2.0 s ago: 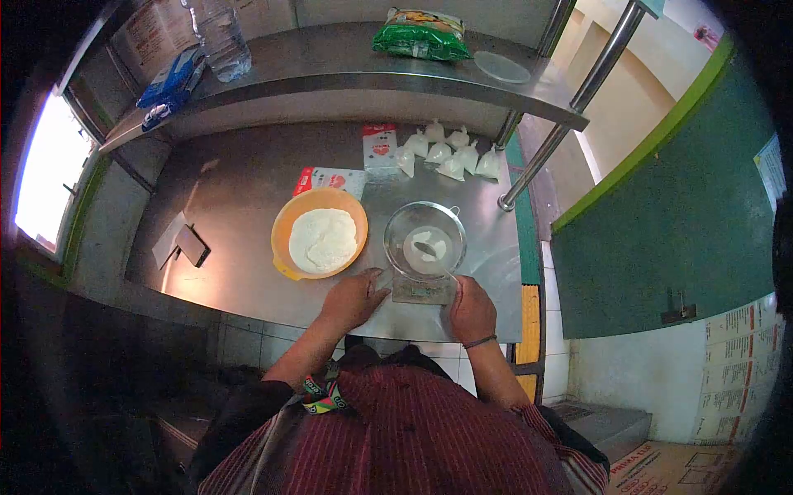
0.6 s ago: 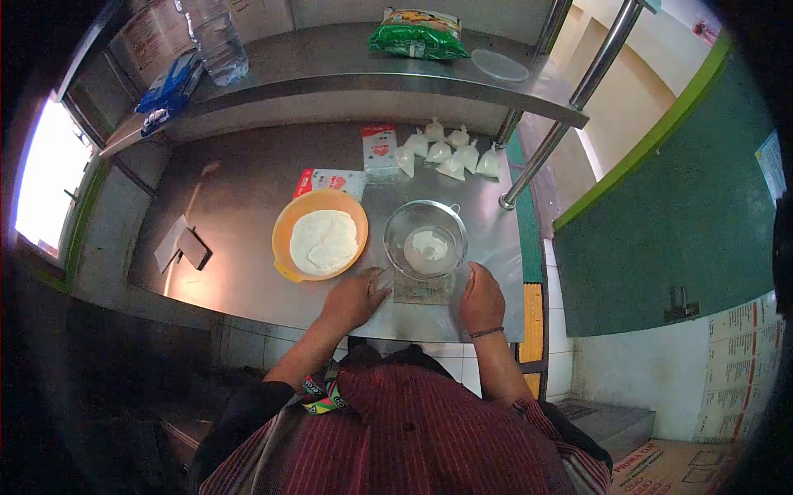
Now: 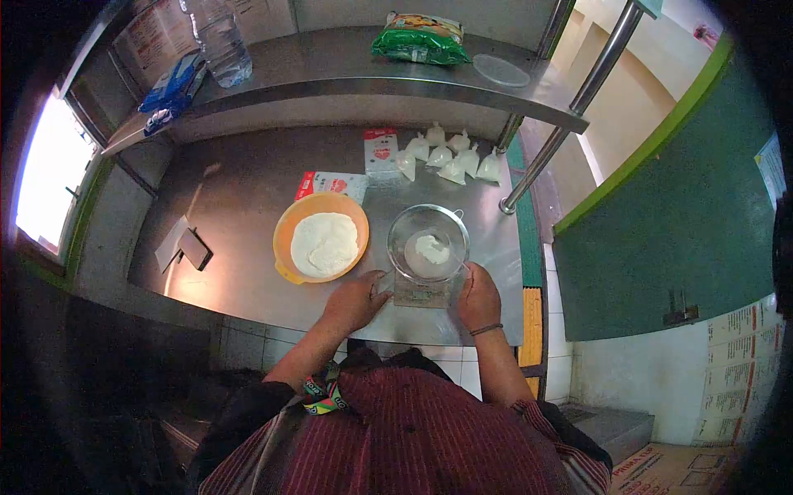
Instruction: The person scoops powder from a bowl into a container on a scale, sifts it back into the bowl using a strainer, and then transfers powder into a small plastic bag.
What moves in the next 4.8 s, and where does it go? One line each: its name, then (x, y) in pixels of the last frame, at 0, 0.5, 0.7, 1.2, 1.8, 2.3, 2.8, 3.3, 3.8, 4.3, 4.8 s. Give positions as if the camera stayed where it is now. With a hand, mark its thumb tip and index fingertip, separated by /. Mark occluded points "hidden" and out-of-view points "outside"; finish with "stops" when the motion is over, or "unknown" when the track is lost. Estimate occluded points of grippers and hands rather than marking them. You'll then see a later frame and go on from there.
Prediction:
metal spoon: (451, 250) (446, 254) (444, 254) (436, 260) (452, 248) (436, 263) (448, 252) (446, 257) (438, 266) (451, 254) (444, 260)
right hand: (469, 272)/(469, 261) (465, 271)/(464, 263) (462, 274)/(460, 265) (459, 278)/(457, 270) (466, 272)/(466, 261) (459, 286)/(457, 275) (466, 275)/(465, 262) (465, 277)/(463, 266) (461, 286)/(458, 276) (469, 278)/(468, 266) (467, 281)/(465, 270)

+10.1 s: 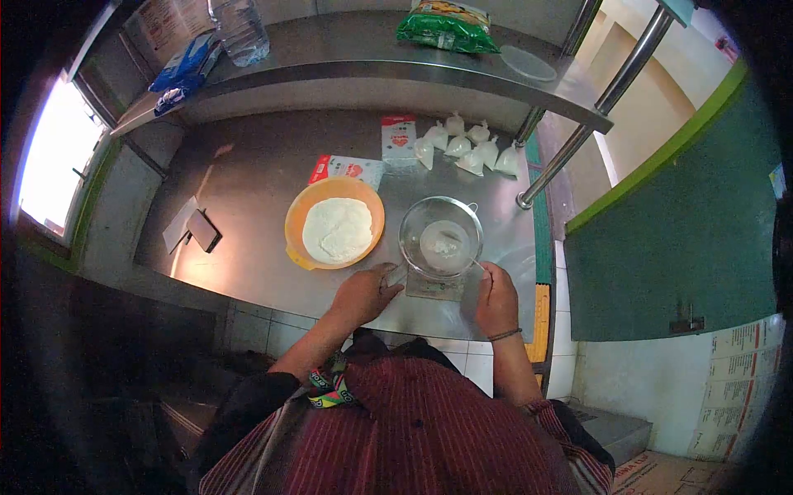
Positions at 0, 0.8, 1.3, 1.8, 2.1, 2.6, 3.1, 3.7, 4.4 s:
metal mesh strainer: (441, 236) (442, 233) (442, 232) (441, 232) (442, 234) (440, 234) (439, 234) (441, 236) (385, 217)
metal spoon: (463, 250) (457, 248) (466, 242) (471, 244) (472, 244) (470, 245) (468, 245) (465, 251) (447, 225)
left hand: (400, 285)/(392, 264) (400, 281)/(392, 260) (401, 278)/(394, 257) (400, 280)/(392, 258) (402, 282)/(393, 263) (401, 284)/(392, 264) (401, 285)/(394, 264) (403, 286)/(396, 264) (352, 278)/(348, 259)
right hand: (485, 271)/(483, 261) (479, 270)/(475, 260) (484, 269)/(481, 257) (485, 271)/(484, 259) (484, 273)/(483, 260) (485, 271)/(484, 260) (484, 274)/(482, 259) (483, 276)/(482, 262) (471, 261)/(466, 248)

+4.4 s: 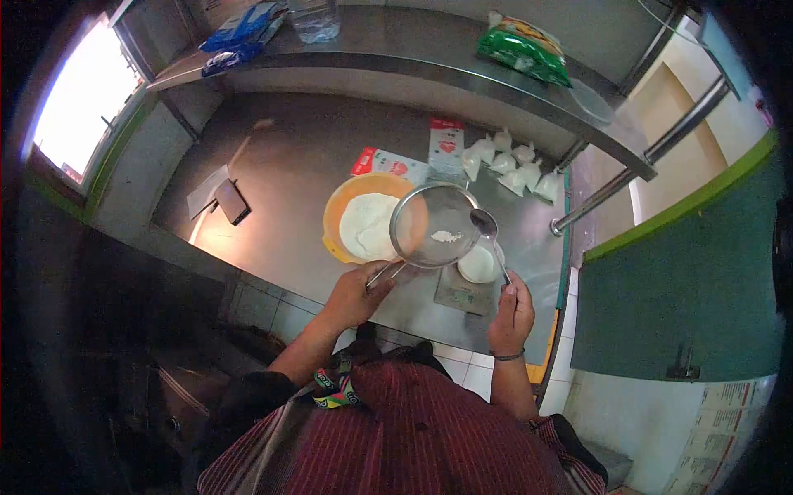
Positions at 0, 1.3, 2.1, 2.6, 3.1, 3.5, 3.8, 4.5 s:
metal mesh strainer: (435, 225) (346, 179) (337, 173) (347, 181) (325, 183) (319, 188) (322, 192) (330, 173)
metal spoon: (493, 244) (397, 174) (405, 205) (408, 222) (402, 210) (396, 223) (402, 240) (405, 237)
left hand: (392, 280)/(390, 260) (303, 216)/(319, 210) (299, 210)/(318, 208) (300, 227)/(316, 210) (288, 239)/(293, 206) (284, 245)/(288, 213) (286, 246)/(289, 215) (291, 238)/(307, 215)
right hand: (511, 283)/(507, 268) (420, 200)/(422, 194) (427, 232)/(428, 225) (425, 241)/(426, 234) (414, 226)/(418, 216) (405, 231)/(413, 229) (413, 240)/(417, 245) (424, 247)/(423, 251)

